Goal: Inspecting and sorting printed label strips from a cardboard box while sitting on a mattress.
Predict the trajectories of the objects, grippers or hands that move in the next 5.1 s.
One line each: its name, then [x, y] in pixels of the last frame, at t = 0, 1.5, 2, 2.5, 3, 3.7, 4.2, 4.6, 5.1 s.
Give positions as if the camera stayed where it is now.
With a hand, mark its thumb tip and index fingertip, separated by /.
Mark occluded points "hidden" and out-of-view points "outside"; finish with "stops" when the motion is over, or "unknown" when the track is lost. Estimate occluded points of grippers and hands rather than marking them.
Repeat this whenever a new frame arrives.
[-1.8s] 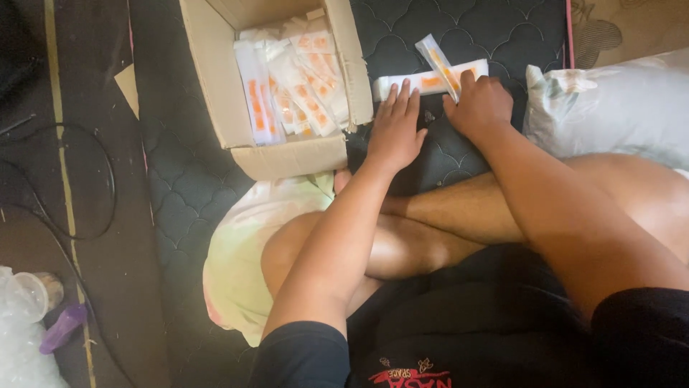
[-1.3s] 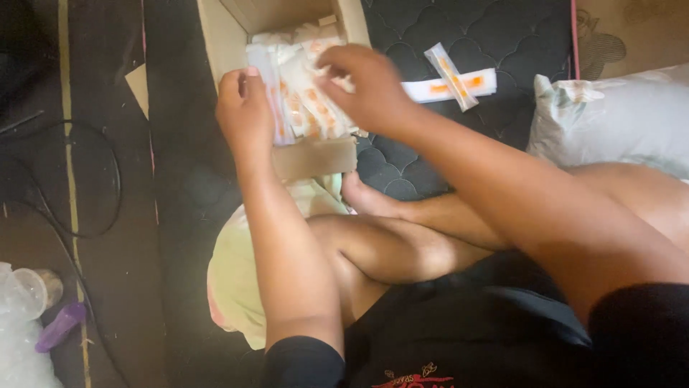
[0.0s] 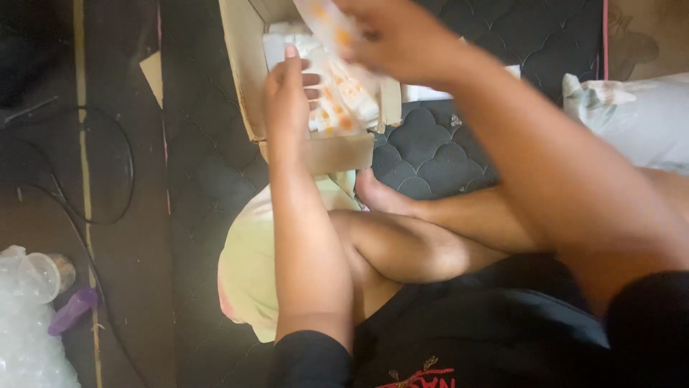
long translucent orange-printed label strip: [337, 34] [422, 96] [415, 87] [415, 107] [427, 120] [408, 124] [468, 86] [454, 78] [441, 82]
left hand: [288, 50]/[312, 68] [385, 119]/[393, 123] [374, 106]/[375, 111] [388, 106]/[393, 98] [424, 87]/[428, 95] [393, 79]/[397, 81] [452, 125]/[456, 134] [393, 130]/[401, 139] [376, 121]/[385, 119]
right hand: [344, 55]/[324, 15] [472, 93]/[468, 100] [502, 75]/[484, 74] [504, 83]/[499, 54] [446, 129]/[442, 134] [431, 187]/[430, 192] [455, 117]/[457, 139] [521, 58]/[507, 63] [500, 70]/[495, 79]

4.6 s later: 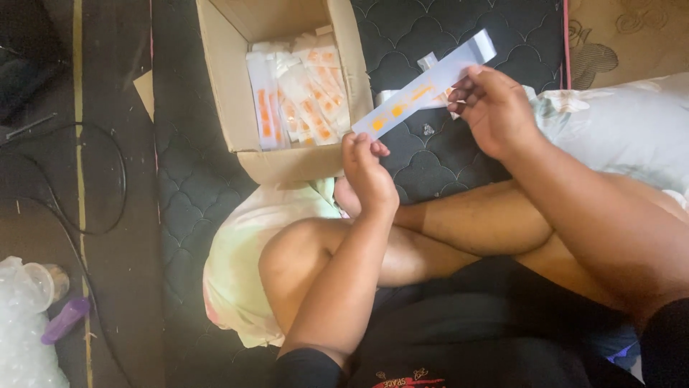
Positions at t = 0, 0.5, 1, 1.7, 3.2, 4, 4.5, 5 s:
long translucent orange-printed label strip: [423, 89] [413, 94] [420, 151] [394, 165] [423, 108] [404, 98] [442, 119] [451, 103]
left hand: [363, 139]/[370, 147] [345, 131]/[354, 128] [409, 118]/[413, 132] [363, 107]/[362, 120] [381, 141]/[375, 143] [347, 131]/[343, 128] [394, 129]/[394, 135] [407, 131]/[399, 125]
right hand: [475, 71]/[464, 75] [459, 82]/[455, 90] [426, 109]/[422, 107] [407, 208]/[405, 206] [432, 113]/[435, 129] [476, 79]/[461, 67] [428, 123]/[417, 142] [416, 125]/[417, 126]

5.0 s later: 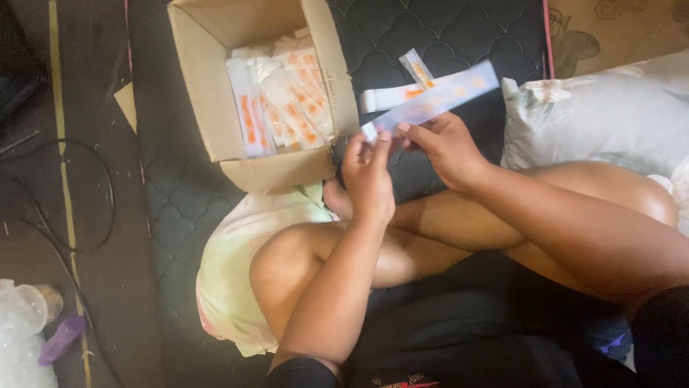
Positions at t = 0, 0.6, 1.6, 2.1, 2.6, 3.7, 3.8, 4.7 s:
long translucent orange-printed label strip: [431, 102] [386, 96] [387, 91] [395, 130] [373, 149] [410, 113] [414, 105] [391, 84]
left hand: [389, 133]/[381, 127] [329, 132]/[328, 129] [329, 125]/[330, 125] [384, 108]/[385, 109] [358, 102]/[356, 102] [362, 130]/[380, 135] [382, 132]/[388, 135] [317, 120]/[321, 120]
right hand: [398, 126]/[399, 127] [451, 73]/[449, 77] [451, 72]/[450, 77] [404, 114]/[401, 108] [388, 176]/[387, 172] [397, 130]/[404, 149] [399, 127]/[407, 147] [443, 74]/[444, 89]

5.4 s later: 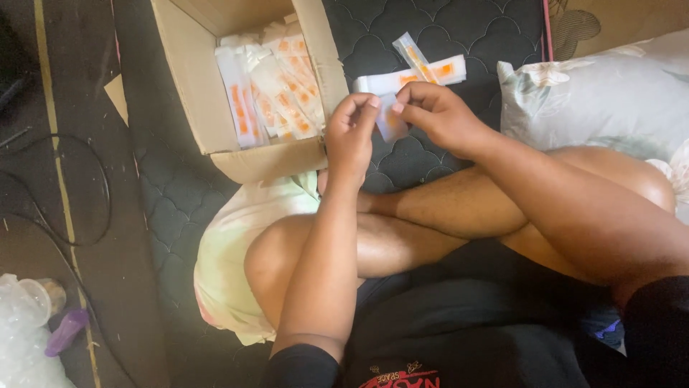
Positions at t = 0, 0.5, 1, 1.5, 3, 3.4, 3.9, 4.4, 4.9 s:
long translucent orange-printed label strip: [390, 119] [364, 145] [374, 119] [405, 112] [393, 140] [388, 139] [388, 129] [390, 77] [402, 93]
left hand: [374, 97]/[381, 102] [323, 84]/[328, 86] [314, 85]/[335, 79] [369, 139]/[363, 132] [328, 160]/[329, 159] [324, 159]/[326, 160] [325, 156]/[325, 149] [326, 110]/[325, 103] [368, 107]/[377, 105]
right hand: [397, 108]/[392, 110] [382, 184]/[383, 186] [379, 160]/[378, 162] [405, 129]/[404, 132] [467, 127]/[449, 134] [466, 126]/[446, 128] [465, 109]/[451, 119] [465, 52]/[453, 56] [403, 96]/[401, 112]

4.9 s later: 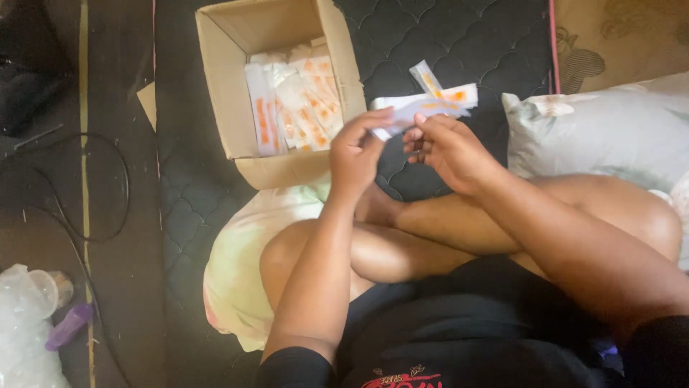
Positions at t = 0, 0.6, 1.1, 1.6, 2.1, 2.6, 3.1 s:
long translucent orange-printed label strip: [419, 114] [436, 101] [411, 100] [413, 98] [385, 126] [428, 113] [438, 114]
left hand: [385, 125]/[394, 124] [398, 132]/[392, 122] [361, 129]/[357, 122] [363, 126]/[358, 120] [369, 126]/[370, 120] [394, 140]/[405, 130] [410, 141]/[396, 128]
right hand: [419, 117]/[416, 132] [414, 122]/[415, 128] [472, 86]/[465, 87] [474, 86]/[466, 87] [441, 106]/[446, 83] [412, 133]/[410, 159] [415, 125]/[423, 147]

